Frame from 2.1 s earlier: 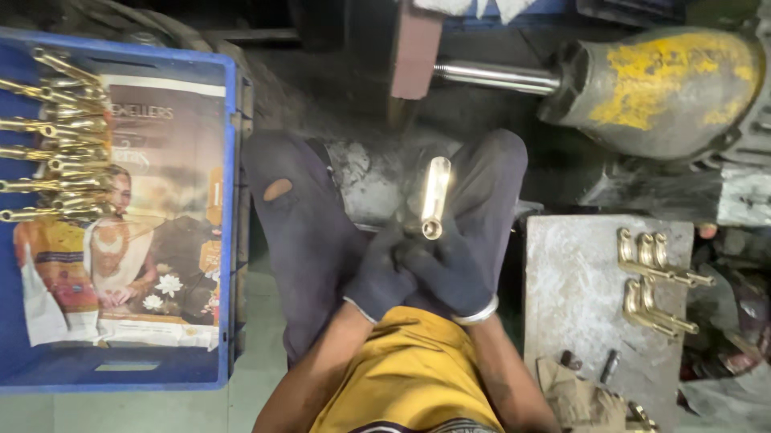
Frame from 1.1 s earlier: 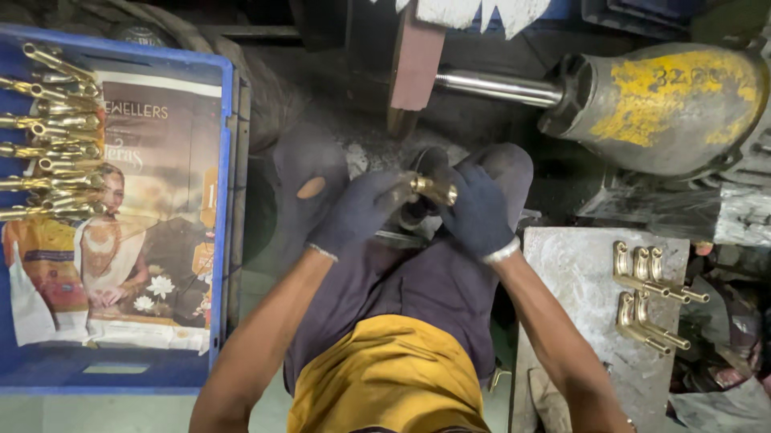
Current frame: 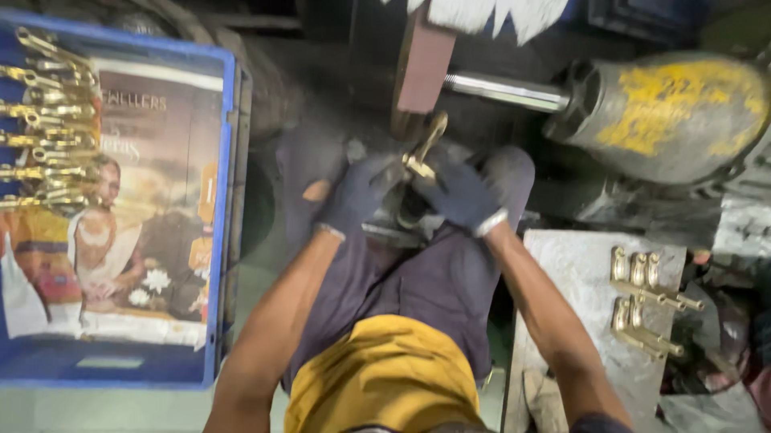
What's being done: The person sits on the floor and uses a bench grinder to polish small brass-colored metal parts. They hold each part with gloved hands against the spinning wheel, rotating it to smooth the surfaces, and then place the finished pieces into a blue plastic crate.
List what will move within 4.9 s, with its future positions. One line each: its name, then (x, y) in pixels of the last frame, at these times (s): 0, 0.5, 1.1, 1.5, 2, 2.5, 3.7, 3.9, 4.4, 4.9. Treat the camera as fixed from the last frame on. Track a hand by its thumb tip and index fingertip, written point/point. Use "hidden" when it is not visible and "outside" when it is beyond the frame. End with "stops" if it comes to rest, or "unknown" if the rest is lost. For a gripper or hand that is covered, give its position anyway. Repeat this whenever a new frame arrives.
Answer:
brass lever handle: (423, 154) (413, 155) (410, 205) (398, 176) (400, 171) (394, 166) (396, 172) (404, 216) (427, 246) (399, 163)
left hand: (396, 169)/(397, 157) (399, 157)/(398, 168) (390, 200)/(401, 183) (392, 157)/(398, 155) (386, 159)/(389, 153) (382, 183)/(383, 154) (385, 163)/(390, 163) (379, 196)/(391, 188) (391, 221)/(407, 192) (320, 157)/(349, 146)
right hand: (418, 187)/(416, 165) (410, 170)/(409, 161) (380, 251)/(376, 247) (368, 190)/(370, 196) (375, 175)/(378, 182) (378, 178)/(382, 183) (376, 181)/(380, 187) (383, 250)/(386, 244) (410, 280)/(409, 261) (402, 182)/(399, 169)

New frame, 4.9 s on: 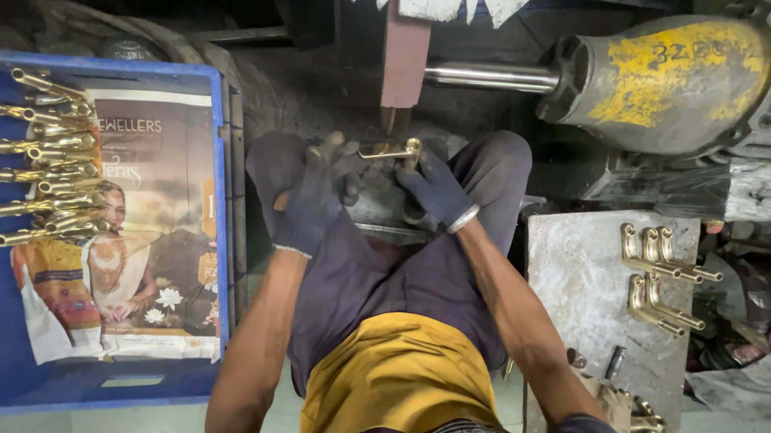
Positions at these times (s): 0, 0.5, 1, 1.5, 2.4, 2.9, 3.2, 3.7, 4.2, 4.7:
brass lever handle: (395, 153) (393, 140) (433, 188) (423, 210) (395, 139) (390, 146) (420, 198) (464, 214) (446, 246) (415, 256)
short steel rod: (614, 362) (614, 362) (614, 362) (614, 362) (614, 362) (614, 362) (614, 362) (624, 331) (571, 252) (481, 265)
left hand: (312, 155)/(342, 140) (318, 135)/(348, 133) (390, 241)/(385, 196) (396, 223)/(394, 200) (378, 162)/(375, 139) (384, 185)/(374, 166) (416, 224)/(420, 189) (470, 259)/(483, 238) (438, 294)/(464, 275) (405, 285)/(426, 262)
right hand: (399, 173)/(395, 160) (394, 158)/(391, 152) (420, 224)/(415, 201) (472, 270)/(483, 201) (435, 152)/(434, 121) (437, 156)/(430, 143) (520, 258)/(536, 235) (615, 334)/(624, 336) (550, 266)/(548, 248) (483, 267)/(477, 238)

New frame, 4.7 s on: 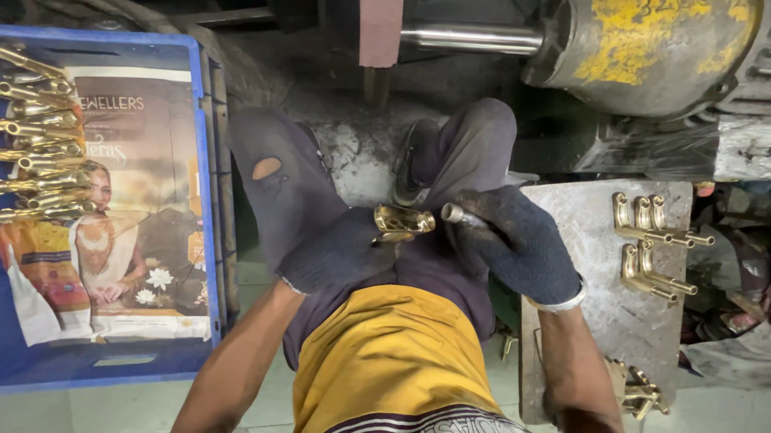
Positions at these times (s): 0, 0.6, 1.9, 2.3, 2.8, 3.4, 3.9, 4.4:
brass lever handle: (404, 221) (424, 200) (374, 113) (376, 110) (375, 109) (379, 110) stops
short steel rod: (465, 218) (466, 196) (413, 109) (406, 105) (394, 107) (398, 109) stops
left hand: (394, 248)/(415, 227) (372, 207)/(385, 177) (334, 119)/(335, 109) (332, 118)/(336, 108) (333, 111)/(338, 109) (336, 106)/(345, 106) (338, 106)/(348, 109) (346, 103)/(355, 109)
right hand: (470, 229)/(464, 199) (469, 202)/(468, 184) (412, 117)/(411, 110) (409, 111)/(406, 112) (410, 109)/(407, 112) (416, 108)/(414, 119) (414, 111)/(415, 114) (422, 109)/(422, 114)

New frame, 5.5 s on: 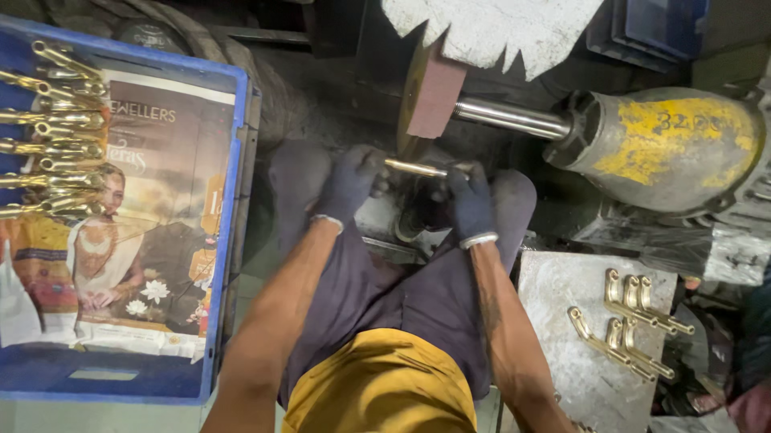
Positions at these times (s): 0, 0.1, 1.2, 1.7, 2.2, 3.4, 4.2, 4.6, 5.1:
brass lever handle: (412, 167) (412, 168) (411, 170) (420, 175) (416, 173) (440, 273) (492, 303) (539, 309) (430, 294)
short steel rod: (443, 174) (444, 175) (438, 173) (444, 174) (439, 173) (455, 329) (476, 357) (510, 367) (464, 323)
left hand: (376, 158)/(384, 160) (378, 157)/(385, 163) (376, 154)/(380, 160) (385, 151)/(387, 155) (380, 148)/(383, 159) (427, 235)/(447, 224) (528, 259)/(508, 249) (577, 272)/(570, 262) (406, 280)/(414, 268)
right hand: (451, 170)/(451, 169) (452, 170)/(452, 170) (448, 164)/(446, 168) (454, 166)/(451, 172) (453, 156)/(448, 170) (444, 342)/(461, 320) (456, 383)/(479, 347) (478, 385)/(523, 355) (465, 340)/(476, 324)

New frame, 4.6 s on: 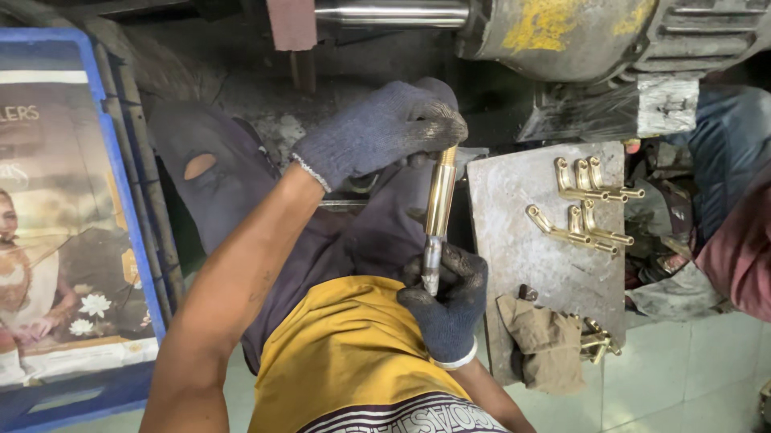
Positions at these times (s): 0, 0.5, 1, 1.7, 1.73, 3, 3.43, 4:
brass lever handle: (441, 195) (315, 203) outside outside outside outside hidden hidden
short steel rod: (431, 265) (378, 234) (320, 224) (312, 225) (312, 225) (405, 198) (490, 224) (540, 297)
left hand: (460, 139)/(461, 137) (252, 177)/(262, 163) outside outside outside outside unknown
right hand: (404, 292)/(441, 248) (383, 251)/(388, 231) (321, 238)/(318, 222) (316, 232)/(314, 213) (317, 232)/(315, 212) (413, 187)/(402, 195) (472, 220)/(477, 212) (523, 285)/(528, 288)

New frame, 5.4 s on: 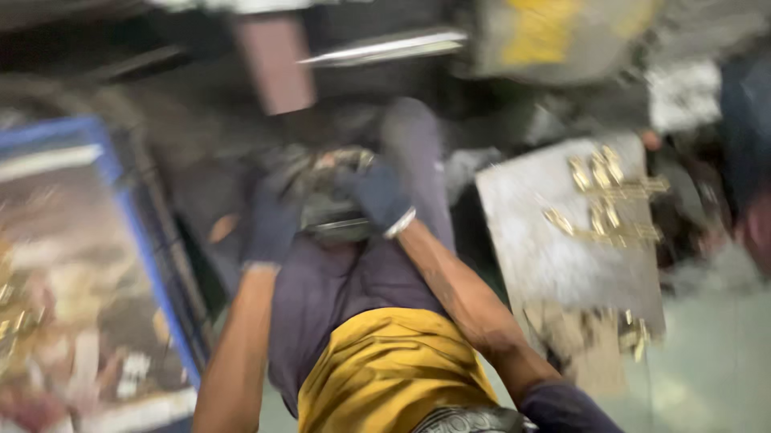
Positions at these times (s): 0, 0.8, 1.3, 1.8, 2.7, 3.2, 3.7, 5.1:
short steel rod: hidden hidden (552, 264) (432, 244) (337, 132) (326, 142) (368, 312) (311, 144)
brass lever handle: (572, 230) (572, 230) (533, 226) (348, 241) (287, 149) (272, 160) (284, 261) (267, 165)
left hand: (307, 177)/(307, 159) (370, 215)/(376, 201) (411, 233)/(431, 231) (306, 222)/(317, 186) (267, 147)/(277, 145) (272, 165)/(278, 162) (314, 289)/(319, 270) (228, 166)/(234, 162)
right hand: (335, 172)/(329, 160) (569, 222)/(583, 224) (548, 260)/(535, 245) (386, 247)/(379, 225) (308, 145)/(303, 141) (304, 152)/(306, 157) (338, 295)/(335, 270) (295, 154)/(293, 150)

